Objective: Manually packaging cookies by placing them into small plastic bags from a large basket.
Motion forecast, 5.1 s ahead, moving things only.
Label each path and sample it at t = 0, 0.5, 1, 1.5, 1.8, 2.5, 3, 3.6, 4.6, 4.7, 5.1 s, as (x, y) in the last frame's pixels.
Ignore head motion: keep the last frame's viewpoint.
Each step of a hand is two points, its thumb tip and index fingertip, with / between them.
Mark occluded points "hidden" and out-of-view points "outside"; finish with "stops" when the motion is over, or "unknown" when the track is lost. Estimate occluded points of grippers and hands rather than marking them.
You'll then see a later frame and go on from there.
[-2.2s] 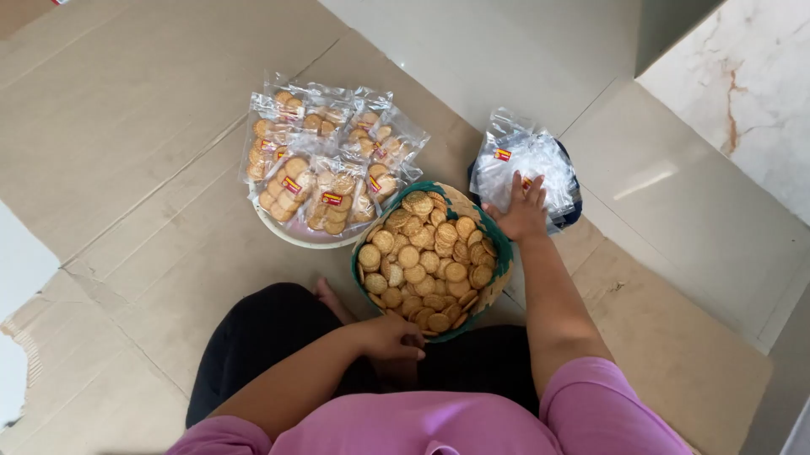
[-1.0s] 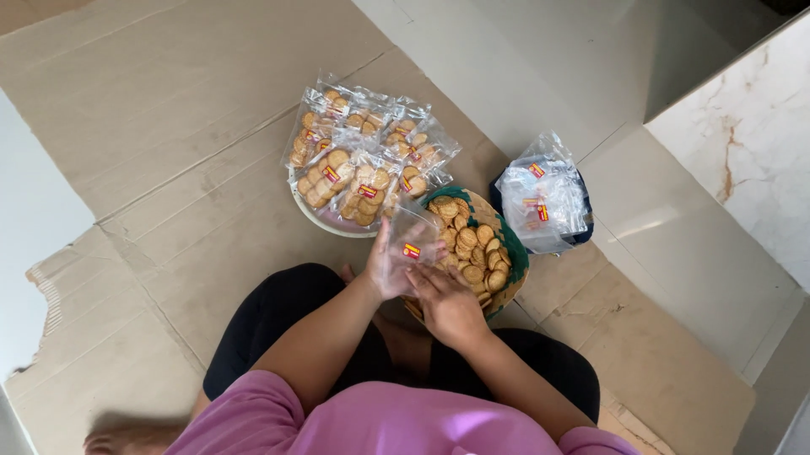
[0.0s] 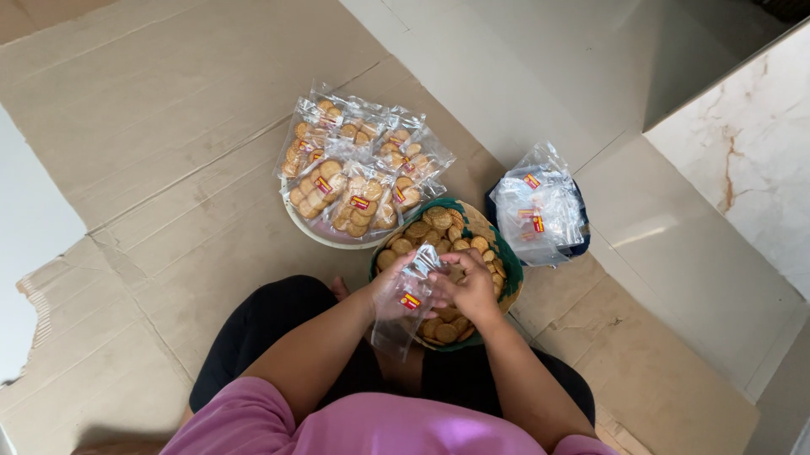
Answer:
clear plastic bag with red and yellow label: (406, 301) (408, 315) (429, 289) (427, 291) (430, 285) (426, 269) (422, 262) (420, 261) (396, 243) (395, 239) (401, 251)
left hand: (414, 246)/(430, 278) (430, 291)/(442, 287) (417, 295)/(442, 277) (424, 280)/(436, 283) (425, 274)/(433, 274) (419, 264)/(427, 261) (416, 259)/(428, 260) (410, 253)/(423, 274) (382, 236)/(398, 256) (380, 232)/(398, 254) (386, 242)/(401, 265)
right hand: (431, 279)/(442, 260) (442, 311)/(450, 311) (463, 278)/(476, 285) (463, 282)/(477, 287) (453, 279)/(468, 285) (428, 287)/(444, 267) (447, 273)/(454, 255) (455, 271)/(464, 257) (450, 274)/(458, 260) (451, 272)/(460, 260) (466, 252)/(468, 251)

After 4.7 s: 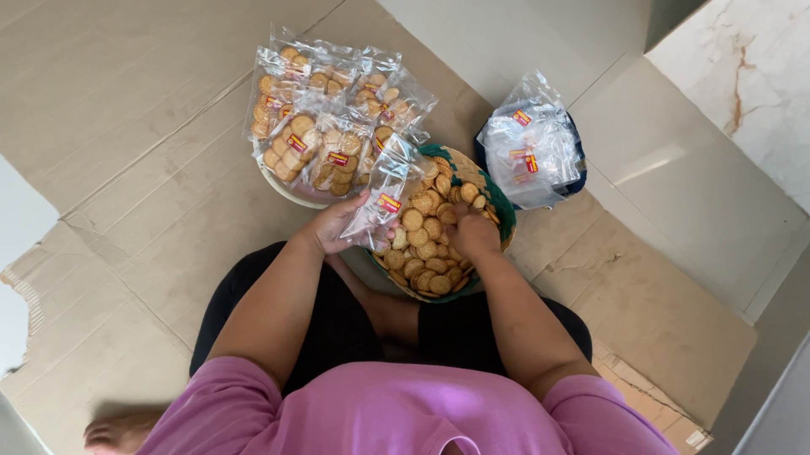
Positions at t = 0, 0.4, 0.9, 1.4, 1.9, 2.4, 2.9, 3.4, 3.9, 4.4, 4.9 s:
clear plastic bag with red and yellow label: (385, 193) (393, 206) (404, 227) (408, 225) (404, 226) (424, 201) (424, 201) (417, 209) (419, 211) (419, 204) (400, 185)
round golden cookie: hidden (457, 207) (457, 189) (473, 180) (426, 222) (414, 206) (414, 208) (403, 203) (403, 203) (397, 193) (379, 180)
left hand: (369, 187)/(390, 209) (376, 197)/(395, 221) (392, 215)/(405, 241) (391, 214)/(406, 241) (390, 211)/(409, 239) (394, 212)/(394, 204) (401, 223)/(400, 206) (407, 219)/(398, 216) (409, 220)/(401, 209) (402, 207)/(395, 205) (386, 193)/(381, 195)
right hand: (449, 225)/(459, 211) (463, 202)/(466, 201) (463, 191)/(474, 180) (474, 185)/(486, 179) (437, 225)/(441, 204) (453, 197)/(469, 203) (456, 199)/(471, 205) (442, 226)/(430, 210) (444, 232)/(424, 203) (449, 225)/(441, 202) (427, 249)/(432, 222)

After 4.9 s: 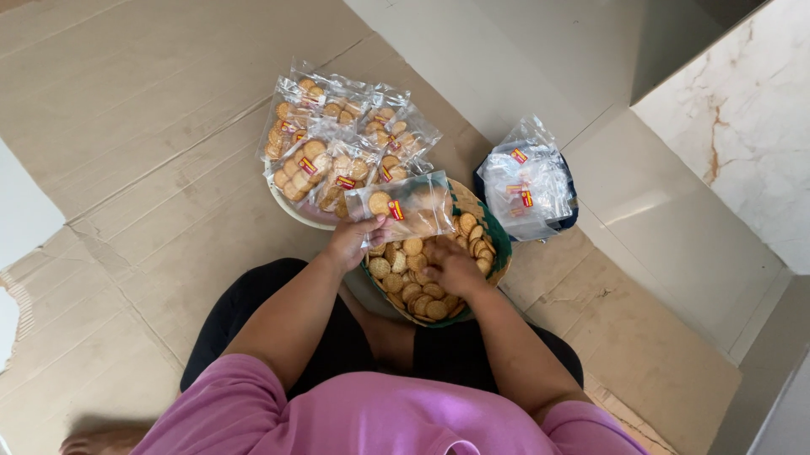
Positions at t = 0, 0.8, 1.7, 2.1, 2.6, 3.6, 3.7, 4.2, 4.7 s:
clear plastic bag with red and yellow label: (400, 209) (399, 210) (414, 231) (416, 232) (418, 232) (415, 238) (413, 243) (413, 241) (401, 217)
round golden cookie: (380, 202) (379, 204) (394, 218) (395, 218) (398, 220) (388, 225) (387, 227) (390, 224) (368, 206)
round golden cookie: hidden (480, 213) (419, 238) (410, 240) (405, 240) (393, 249) (387, 252) (387, 251) (369, 232)
left hand: (386, 215)/(381, 217) (386, 216)/(377, 220) (398, 232)/(390, 225) (395, 230)/(392, 228) (397, 227)/(396, 225) (396, 234)/(394, 230) (398, 235)/(397, 232) (405, 237)/(404, 232) (382, 214)/(379, 213)
right hand: (422, 271)/(428, 246) (487, 214)/(492, 209) (433, 247)/(434, 226) (428, 250)/(423, 230) (429, 251)/(421, 234) (418, 255)/(416, 237) (415, 264)/(414, 246) (418, 269)/(415, 238) (439, 248)/(437, 234)

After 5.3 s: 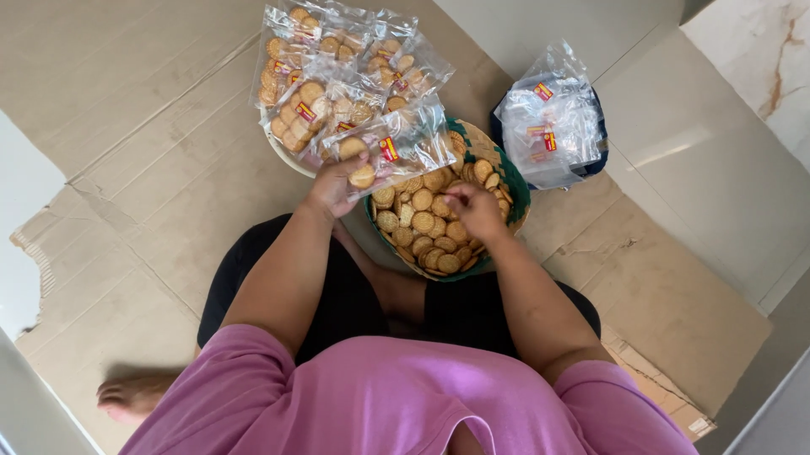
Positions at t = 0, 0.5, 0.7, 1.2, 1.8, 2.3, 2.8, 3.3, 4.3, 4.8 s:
clear plastic bag with red and yellow label: (392, 147) (397, 155) (392, 149) (395, 155) (404, 176) (410, 177) (425, 193) (425, 193) (422, 192) (406, 169)
round golden cookie: (352, 149) (358, 155) (354, 150) (355, 152) (369, 163) (374, 166) (393, 182) (394, 184) (387, 183) (367, 164)
round golden cookie: (362, 176) (365, 181) (364, 177) (362, 180) (370, 191) (378, 194) (394, 208) (398, 210) (396, 211) (374, 191)
round golden cookie: hidden hidden hidden (479, 170) (480, 163) (432, 184) (420, 188) (422, 185) (412, 182) (389, 159)
left hand: (369, 155)/(365, 154) (373, 161)/(368, 158) (372, 156)/(369, 155) (373, 162)/(370, 159) (385, 175)/(382, 169) (390, 178)/(387, 174) (407, 196)/(402, 187) (411, 198)/(406, 187) (412, 194)/(406, 188) (383, 170)/(382, 172)
right hand: (445, 203)/(448, 194) (430, 219)/(429, 207) (450, 210)/(446, 199) (486, 175)/(487, 165) (484, 168)/(497, 163) (451, 191)/(455, 174) (434, 207)/(436, 193) (429, 197)/(433, 186) (428, 199)/(428, 178) (453, 193)/(454, 179)

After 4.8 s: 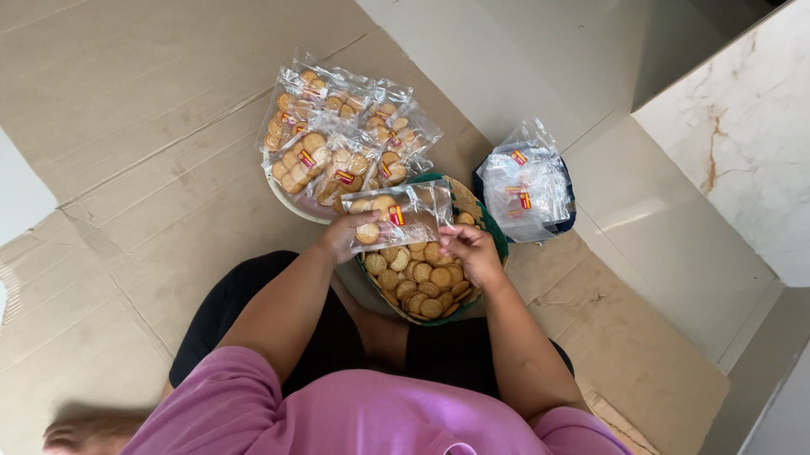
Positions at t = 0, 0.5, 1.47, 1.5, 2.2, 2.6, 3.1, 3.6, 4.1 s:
clear plastic bag with red and yellow label: (399, 215) (397, 211) (394, 196) (394, 196) (399, 208) (392, 216) (394, 224) (405, 232) (408, 238)
round golden cookie: (362, 207) (361, 207) (356, 196) (355, 197) (359, 202) (355, 203) (359, 210) (371, 215) (374, 219)
round golden cookie: (383, 205) (383, 203) (378, 191) (377, 191) (384, 201) (379, 206) (382, 214) (394, 220) (397, 226)
round golden cookie: hidden hidden hidden hidden (468, 232) (464, 226) (449, 225) (425, 243) (415, 244)
left hand: (377, 214)/(375, 216) (378, 213)/(374, 212) (376, 202)/(373, 200) (375, 202)/(372, 199) (380, 210)/(375, 205) (373, 215)/(367, 212) (377, 221)/(372, 218) (388, 228)/(384, 223) (390, 234)/(385, 226)
right hand: (441, 239)/(442, 227) (457, 225)/(455, 217) (439, 287)/(443, 270) (441, 288)/(445, 271) (485, 235)/(480, 230) (472, 230)/(477, 221) (457, 227)/(464, 224) (423, 251)/(434, 226) (419, 256)/(425, 239)

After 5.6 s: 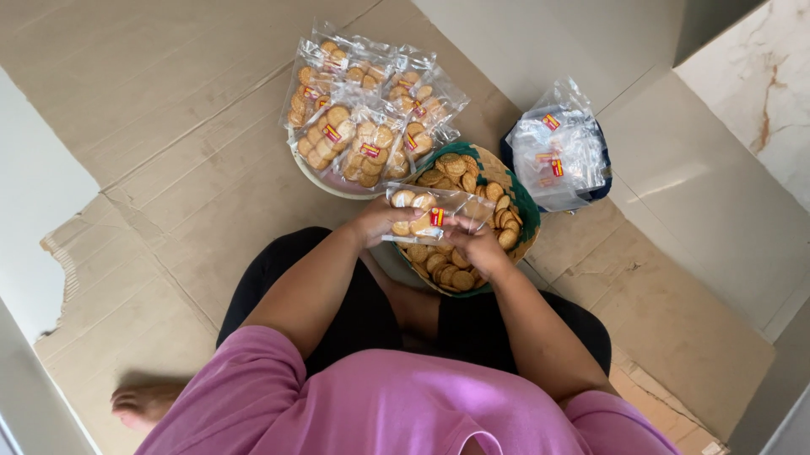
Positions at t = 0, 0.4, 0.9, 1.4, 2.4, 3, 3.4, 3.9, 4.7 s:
clear plastic bag with red and yellow label: (438, 216) (438, 216) (428, 198) (416, 186) (417, 189) (422, 203) (424, 206) (431, 211) (441, 214)
round golden cookie: (402, 198) (405, 199) (391, 184) (378, 175) (381, 178) (387, 186) (389, 188) (397, 192) (407, 196)
round golden cookie: (401, 226) (404, 226) (393, 212) (383, 204) (386, 206) (387, 214) (389, 217) (395, 220) (406, 224)
round golden cookie: (424, 203) (424, 203) (412, 185) (399, 175) (401, 179) (407, 190) (411, 192) (418, 196) (428, 199)
round golden cookie: (420, 224) (425, 225) (414, 210) (404, 198) (406, 201) (408, 214) (410, 216) (415, 220) (426, 223)
round golden cookie: hidden hidden hidden hidden (478, 209) (481, 196) (471, 199) (442, 208) (450, 206)
left hand: (420, 214)/(416, 204) (425, 218)/(420, 203) (409, 200)/(404, 190) (400, 191)/(392, 181) (401, 194)/(394, 184) (406, 203)/(400, 195) (407, 206)/(401, 195) (414, 210)/(409, 198) (426, 215)/(421, 202)
right hand: (447, 235)/(442, 221) (451, 239)/(443, 209) (473, 210)/(464, 218) (490, 207)/(486, 201) (480, 213)/(479, 207) (487, 198)/(494, 193) (478, 203)/(485, 194) (450, 217)/(456, 200) (456, 217)/(460, 207)

